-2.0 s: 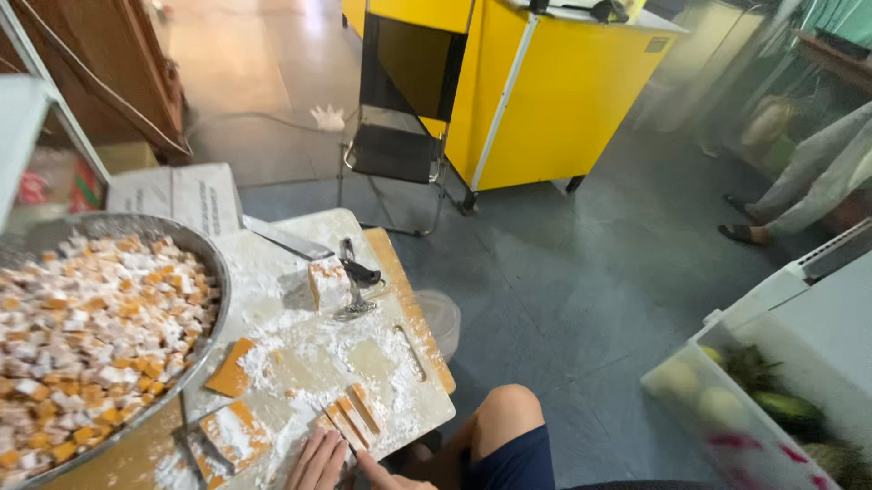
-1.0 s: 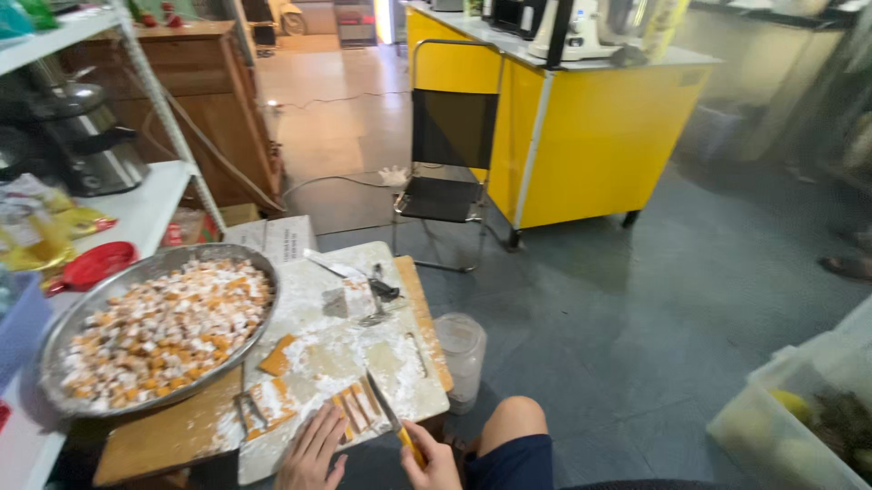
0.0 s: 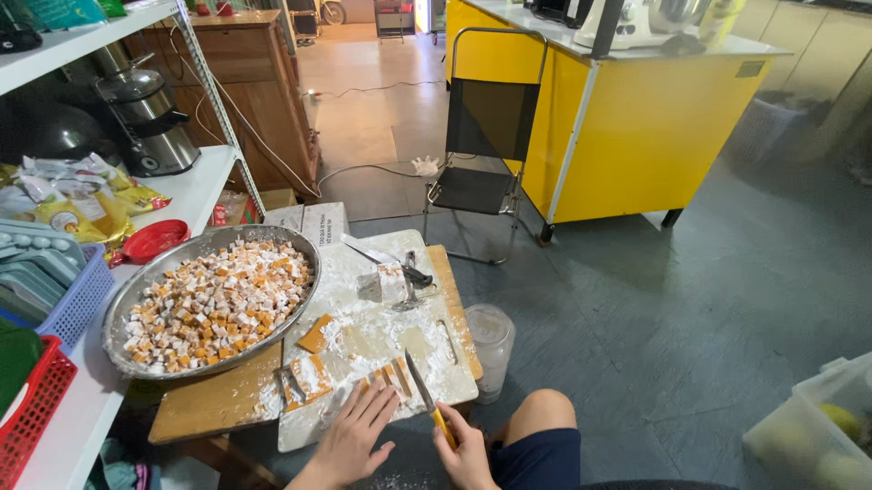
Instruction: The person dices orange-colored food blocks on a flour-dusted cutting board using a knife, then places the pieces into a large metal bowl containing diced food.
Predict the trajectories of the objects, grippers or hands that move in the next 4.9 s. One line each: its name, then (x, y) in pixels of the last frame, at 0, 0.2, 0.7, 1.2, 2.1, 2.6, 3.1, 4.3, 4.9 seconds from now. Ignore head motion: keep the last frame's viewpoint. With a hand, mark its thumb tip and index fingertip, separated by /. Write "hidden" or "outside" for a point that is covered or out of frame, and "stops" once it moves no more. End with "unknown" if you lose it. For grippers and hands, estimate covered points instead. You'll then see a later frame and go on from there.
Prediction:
yellow-handled paring knife: (432, 406) (434, 401) (428, 401) (428, 405) (440, 404) (440, 404) (441, 403) (412, 397) (409, 395)
left hand: (394, 452)/(399, 404) (392, 448)/(391, 403) (396, 449)/(402, 393) (399, 443)/(398, 391) (396, 453)/(410, 393) (381, 428)/(409, 398) (372, 420)/(398, 397) (396, 402)/(383, 371) (396, 399)/(384, 372)

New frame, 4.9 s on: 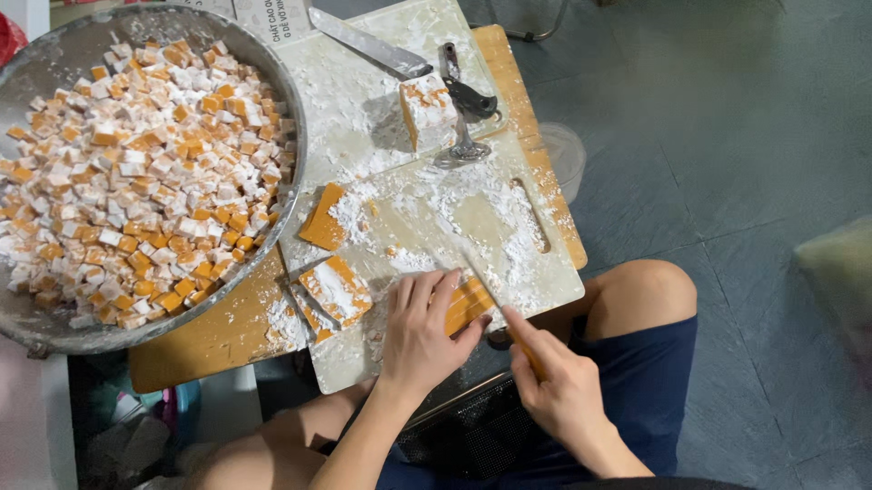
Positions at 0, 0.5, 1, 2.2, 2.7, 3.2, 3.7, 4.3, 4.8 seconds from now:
yellow-handled paring knife: (501, 310) (492, 310) (491, 309) (484, 317) (485, 322) (476, 320) (480, 322) (468, 330) (472, 334)
left hand: (485, 319)/(460, 282) (482, 314)/(460, 281) (484, 313)/(460, 281) (475, 319)/(449, 286) (470, 330)/(439, 297) (462, 329)/(439, 295) (464, 336)/(434, 300) (455, 330)/(430, 300) (452, 341)/(423, 307)
right hand: (520, 354)/(509, 315) (518, 356)/(502, 320) (517, 353)/(504, 317) (510, 364)/(494, 328) (509, 369)/(495, 331) (504, 370)/(487, 334) (503, 367)/(488, 332) (496, 375)/(477, 339) (498, 377)/(480, 341)

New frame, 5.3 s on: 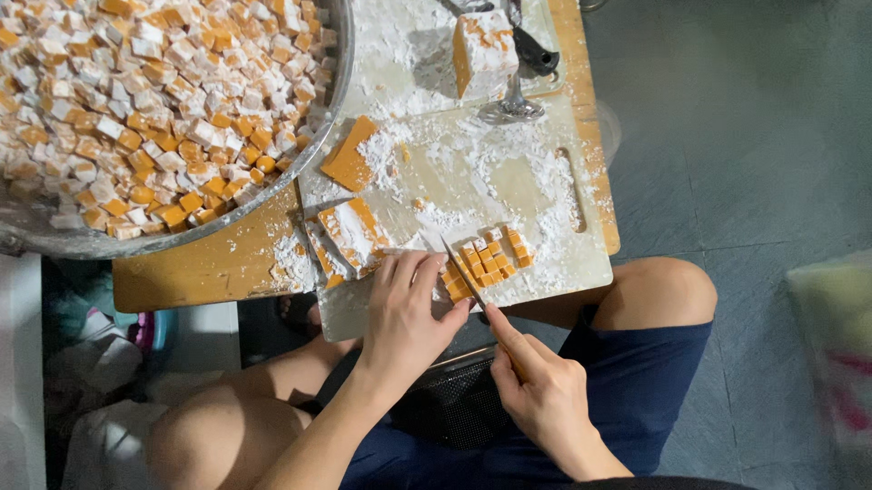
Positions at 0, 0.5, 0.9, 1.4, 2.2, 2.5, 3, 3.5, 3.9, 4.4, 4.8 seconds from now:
yellow-handled paring knife: (482, 301) (479, 299) (478, 294) (493, 312) (483, 337) (485, 334) (485, 339) (500, 344) (535, 350) (593, 292) (594, 291)
bunch of flour-dusted orange strips: (465, 271) (463, 268) (465, 266) (476, 263) (483, 260) stops
left hand: (465, 303)/(443, 265) (464, 301)/(441, 261) (463, 288)/(439, 253) (462, 287)/(441, 261) (444, 313)/(437, 270) (443, 312)/(439, 273) (446, 310)/(451, 281) (451, 312)/(459, 299) (453, 315)/(461, 297) (401, 282)/(425, 276) (450, 291)/(439, 252)
right hand: (507, 352)/(493, 314) (502, 351)/(490, 313) (500, 337)/(487, 300) (509, 364)/(507, 323) (509, 388)/(496, 352) (515, 387)/(500, 349) (514, 386)/(497, 348) (536, 398)/(511, 355) (569, 395)/(547, 359) (604, 339)/(604, 298) (605, 335)/(607, 295)

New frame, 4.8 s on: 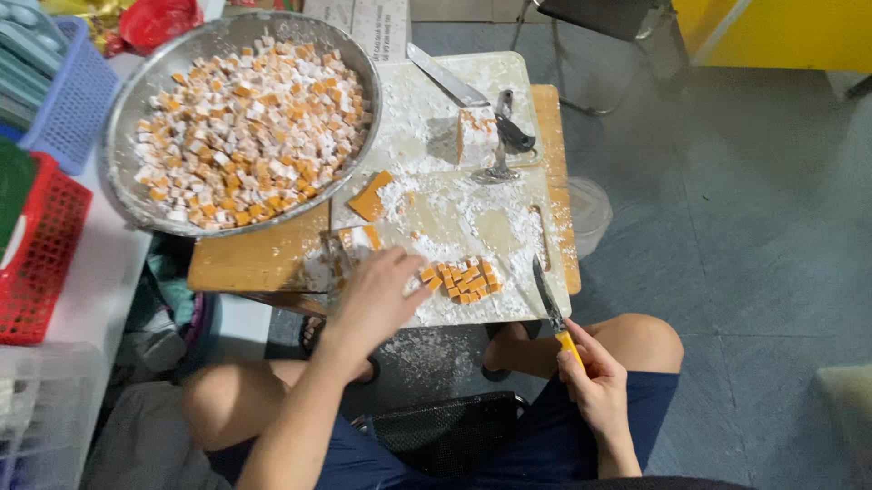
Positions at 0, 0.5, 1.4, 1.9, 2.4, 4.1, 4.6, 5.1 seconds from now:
yellow-handled paring knife: (557, 318) (549, 320) (464, 340) (464, 342) (464, 342) (499, 341) (517, 340) (503, 334)
left hand: (428, 291)/(425, 262) (440, 298)/(434, 272) (429, 314)/(420, 309) (429, 316)/(422, 309) (430, 316)/(422, 309) (402, 261)/(403, 273) (422, 288)/(421, 265) (431, 286)/(420, 272)
right hand: (563, 356)/(569, 324) (557, 357)/(563, 324) (485, 389)/(471, 349) (489, 392)/(472, 352) (490, 393)/(475, 351) (516, 378)/(513, 351) (525, 379)/(529, 350) (511, 374)/(516, 345)

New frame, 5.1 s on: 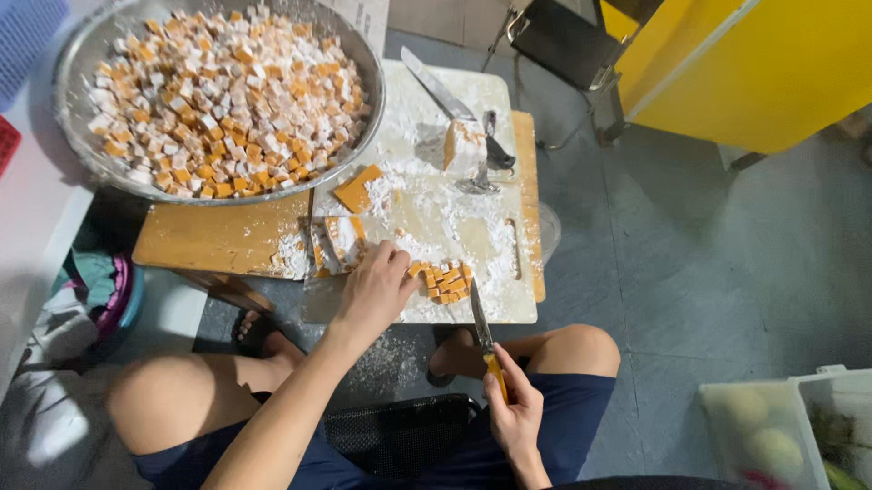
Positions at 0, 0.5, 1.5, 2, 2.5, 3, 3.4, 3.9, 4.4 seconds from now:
yellow-handled paring knife: (485, 342) (438, 340) (444, 338) (460, 335) (474, 332) (501, 330) (508, 336) stops
small floured orange piece: hidden hidden hidden hidden hidden hidden (402, 314) (407, 304) (412, 296)
left hand: (418, 290)/(408, 274) (408, 312)/(404, 297) (413, 312)/(419, 291) (412, 319)/(412, 314) (412, 308)/(420, 310) (418, 305)/(427, 312) (398, 250)/(400, 243) (414, 319)/(415, 295) (405, 308)/(417, 298)
right hand: (490, 381)/(497, 352) (453, 384)/(445, 346) (456, 395)/(446, 348) unknown

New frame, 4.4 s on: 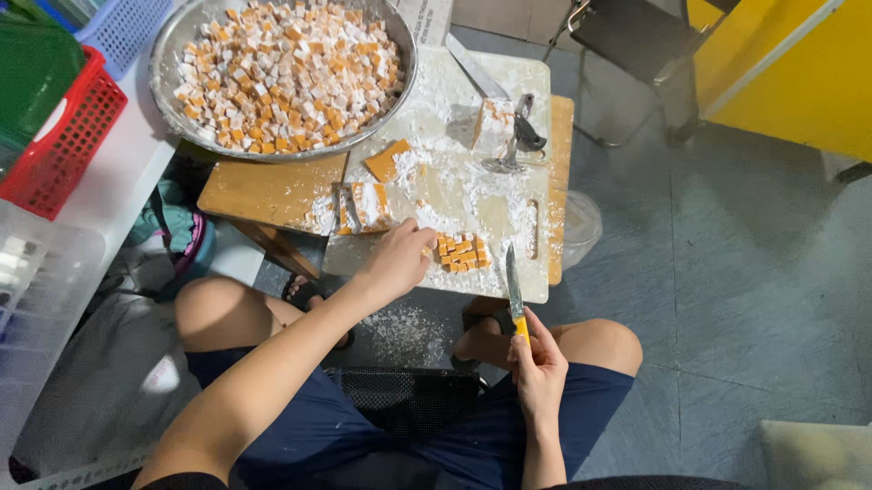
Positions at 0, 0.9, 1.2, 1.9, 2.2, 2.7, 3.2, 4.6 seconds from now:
yellow-handled paring knife: (516, 305) (517, 303) (505, 308) (435, 307) (432, 301) (435, 302) (434, 301) (556, 268)
small floured orange piece: (428, 250) (420, 248) (418, 257) (413, 258) (411, 257) (412, 258) (412, 257) (429, 248)
left hand: (423, 263)/(435, 256) (418, 270)/(431, 249) (409, 287)/(423, 252) (410, 278)/(402, 272) (407, 277)/(401, 269) (408, 276)/(401, 268) (408, 276)/(401, 270) (435, 264)/(438, 257)
right hand: (520, 340)/(527, 314) (519, 339)/(527, 313) (509, 350)/(517, 321) (453, 357)/(444, 315) (448, 353)/(439, 311) (450, 354)/(442, 311) (449, 351)/(442, 311) (560, 300)/(563, 278)

